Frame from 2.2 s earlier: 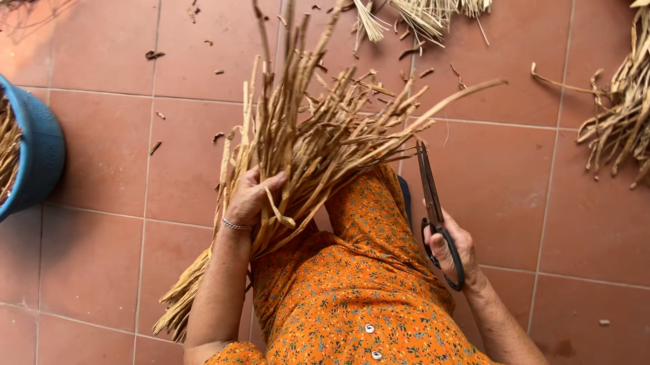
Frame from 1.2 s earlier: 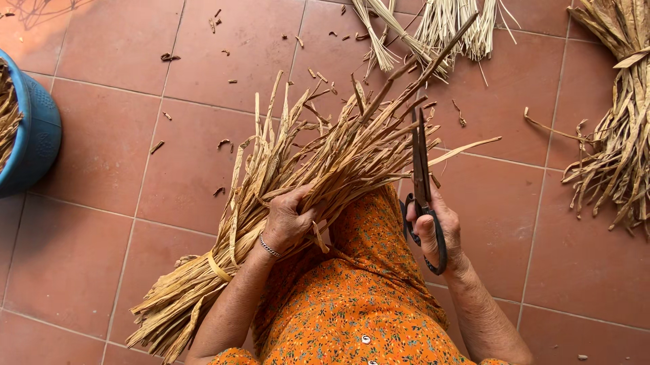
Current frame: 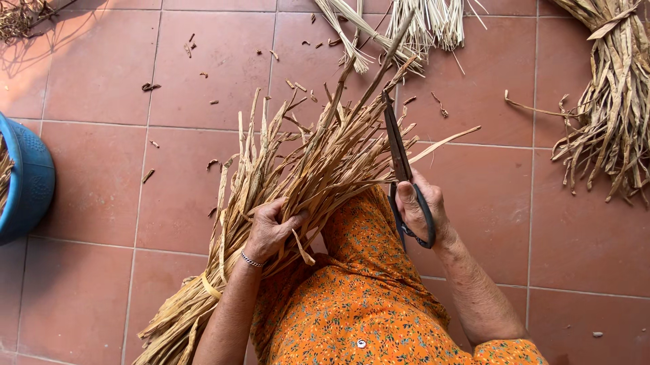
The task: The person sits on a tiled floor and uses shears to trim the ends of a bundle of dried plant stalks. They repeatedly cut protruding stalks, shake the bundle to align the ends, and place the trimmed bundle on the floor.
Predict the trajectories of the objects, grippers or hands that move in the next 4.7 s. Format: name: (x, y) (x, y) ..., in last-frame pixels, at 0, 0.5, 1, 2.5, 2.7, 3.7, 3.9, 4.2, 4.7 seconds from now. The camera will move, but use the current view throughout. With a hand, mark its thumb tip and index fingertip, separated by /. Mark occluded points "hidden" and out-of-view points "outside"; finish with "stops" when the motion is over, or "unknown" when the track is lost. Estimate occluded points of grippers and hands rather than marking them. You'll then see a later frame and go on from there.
black-handled metal shears: (404, 176) (423, 154) (435, 151) (373, 222) (377, 222) (392, 233) (409, 230) (471, 227) (386, 216)
tied bundle of dried stalks with thin band: (272, 213) (275, 212) (280, 215) (271, 215) (272, 216) (280, 220) (275, 219) (250, 211) (297, 212)
left hand: (304, 216)/(304, 204) (304, 218)/(304, 207) (302, 218)/(303, 207) (279, 181)/(293, 185) (268, 184)/(283, 186) (235, 252)/(223, 227) (247, 263)/(245, 239) (236, 237)/(220, 213) (304, 250)/(313, 226)
right hand: (403, 186)/(392, 166) (436, 159)/(412, 144) (439, 158)/(420, 143) (374, 234)/(364, 215) (376, 224)/(367, 221) (392, 234)/(382, 230) (412, 231)/(397, 220) (484, 254)/(462, 205) (390, 216)/(374, 216)

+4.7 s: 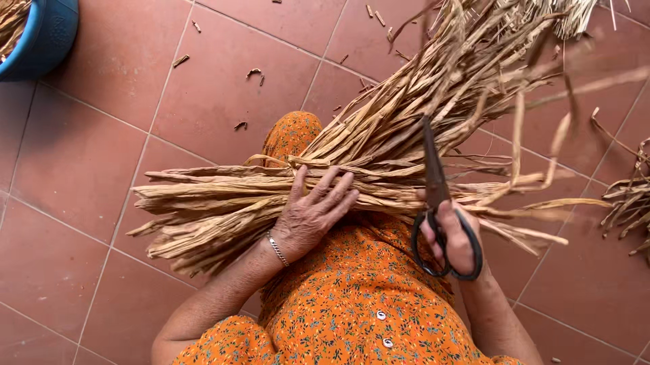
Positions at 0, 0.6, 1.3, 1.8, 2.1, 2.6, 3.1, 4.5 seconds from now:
black-handled metal shears: (439, 203) (451, 215) (429, 218) (432, 218) (445, 208) (487, 225) (451, 201) (446, 200)
tied bundle of dried stalks with thin band: (340, 167) (353, 161) (355, 151) (361, 151) (353, 156) (337, 136) (344, 148) (347, 153)
left hand: (336, 210)/(354, 189) (371, 165)/(344, 103) (332, 110)/(335, 115) (364, 197)/(352, 132) (357, 177)/(372, 143) (340, 154)/(339, 130) (339, 141)/(328, 104) (341, 183)/(338, 128)
right hand: (447, 206)/(421, 197) (456, 224)/(434, 205) (428, 223)/(413, 216) (432, 220)/(416, 215) (447, 211)/(432, 204) (474, 225)/(470, 189) (441, 218)/(438, 188) (443, 202)/(429, 192)

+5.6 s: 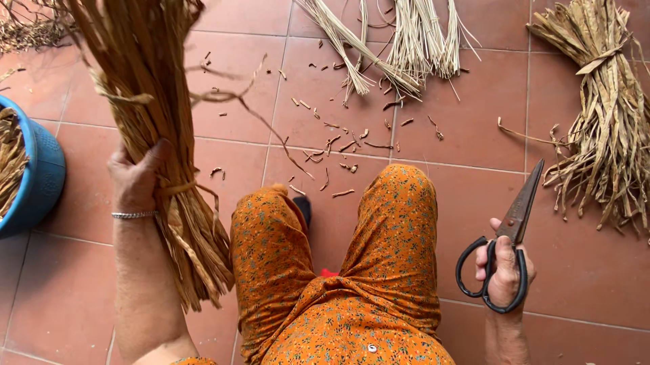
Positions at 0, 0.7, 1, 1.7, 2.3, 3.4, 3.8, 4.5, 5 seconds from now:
black-handled metal shears: (509, 235) (578, 233) (571, 231) (582, 207) (590, 219) outside (625, 210) (564, 137) (532, 257)
tied bundle of dried stalks with thin band: (157, 132) (206, 105) (389, 128) (230, 180) (303, 200) (201, 123) (172, 64) stops
tied bundle of dried stalks with wide knotted band: (604, 101) (604, 101) (604, 101) (604, 101) (604, 101) (604, 101) (604, 101) outside (580, 148)
left hand: (165, 144)/(154, 125) (218, 111)/(199, 82) (376, 149)/(382, 110) (231, 185)/(215, 168) (305, 208)/(295, 189) (204, 119)/(156, 94) (298, 133)/(298, 114) (315, 134)/(317, 126) (382, 141)/(395, 133)
right hand: (506, 239)/(494, 226) (551, 237)/(573, 224) (548, 233)/(562, 216) (565, 208)/(560, 205) (573, 216)/(570, 204) outside (605, 192)/(626, 195) (557, 141)/(577, 135) (540, 275)/(539, 246)

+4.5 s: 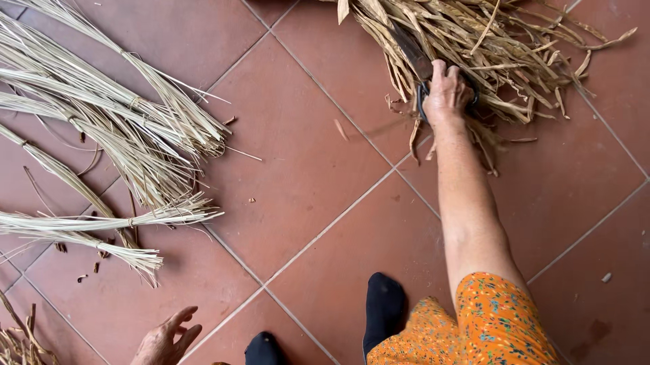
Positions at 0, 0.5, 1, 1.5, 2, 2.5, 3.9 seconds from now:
black-handled metal shears: (427, 73) (510, 243) (495, 311) (430, 271) (439, 272) (434, 283) outside
tied bundle of dried stalks with wide knotted band: (457, 41) (464, 180) (495, 262) (473, 225) (441, 229) (453, 340) outside
left hand: (200, 326)/(195, 305) (259, 319)/(263, 290) (400, 217)/(407, 146) (391, 226)/(395, 193) (365, 249)/(353, 204) (366, 266)/(339, 235) outside
right hand: (423, 84)/(438, 58) (531, 252)/(507, 227) (476, 320)/(505, 305) (430, 277)/(436, 255) (429, 277)/(431, 253) (431, 282)/(443, 263) outside

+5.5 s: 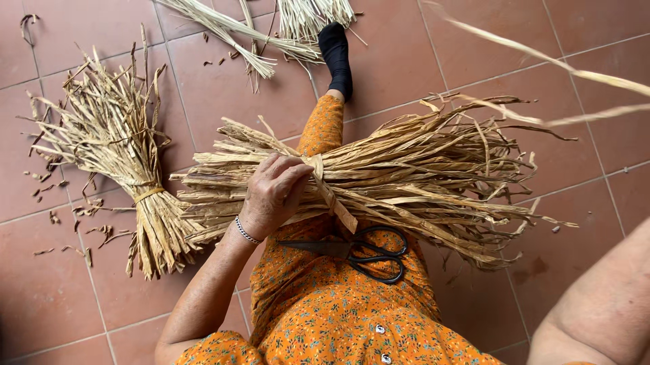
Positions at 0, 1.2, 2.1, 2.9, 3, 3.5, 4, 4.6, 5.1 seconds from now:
tied bundle of dried stalks with wide knotted band: (361, 182) (363, 174) (352, 175) (355, 173) (355, 172) (352, 174) (352, 174) (343, 175) (350, 175)
long loose dried stalk: (574, 73) (486, 196) (468, 207) (475, 211) (476, 211) (476, 205) (457, 202) hidden hidden
left hand: (308, 174)/(310, 165) (336, 200)/(323, 200) (334, 205)/(325, 206) (343, 210)/(325, 200) (337, 208)/(326, 201) (333, 216)/(329, 202) (331, 215)/(324, 201) (312, 202)/(307, 189) (317, 200)/(304, 179)
right hand: (626, 145)/(623, 140) (410, 179)/(416, 174) (393, 186)/(398, 182) (397, 195)/(401, 189) (402, 194)/(406, 190) (397, 192)/(402, 191) (377, 201)/(370, 184) (361, 195)/(354, 185) (358, 192)/(354, 185)

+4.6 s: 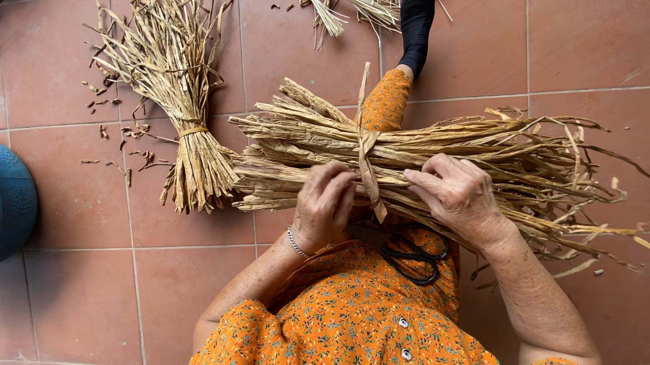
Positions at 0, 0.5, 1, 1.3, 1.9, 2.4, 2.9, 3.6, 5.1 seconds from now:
tied bundle of dried stalks with wide knotted band: (398, 162) (404, 164) (405, 167) (403, 160) (407, 167) (408, 164) (412, 166) (413, 169) (444, 175)
left hand: (359, 183)/(356, 170) (362, 183)/(355, 159) (360, 182)/(356, 170) (296, 142)/(272, 110) (327, 170)/(333, 161) (341, 177)/(342, 171) (294, 166)/(302, 151) (394, 115)/(382, 121) (361, 102)/(367, 115)
right hand: (411, 186)/(407, 175) (408, 183)/(407, 175) (396, 182)/(387, 167) (397, 184)/(372, 173) (390, 183)/(373, 175) (386, 183)/(376, 176) (398, 187)/(392, 169) (379, 212)/(393, 213) (365, 200)/(370, 192)

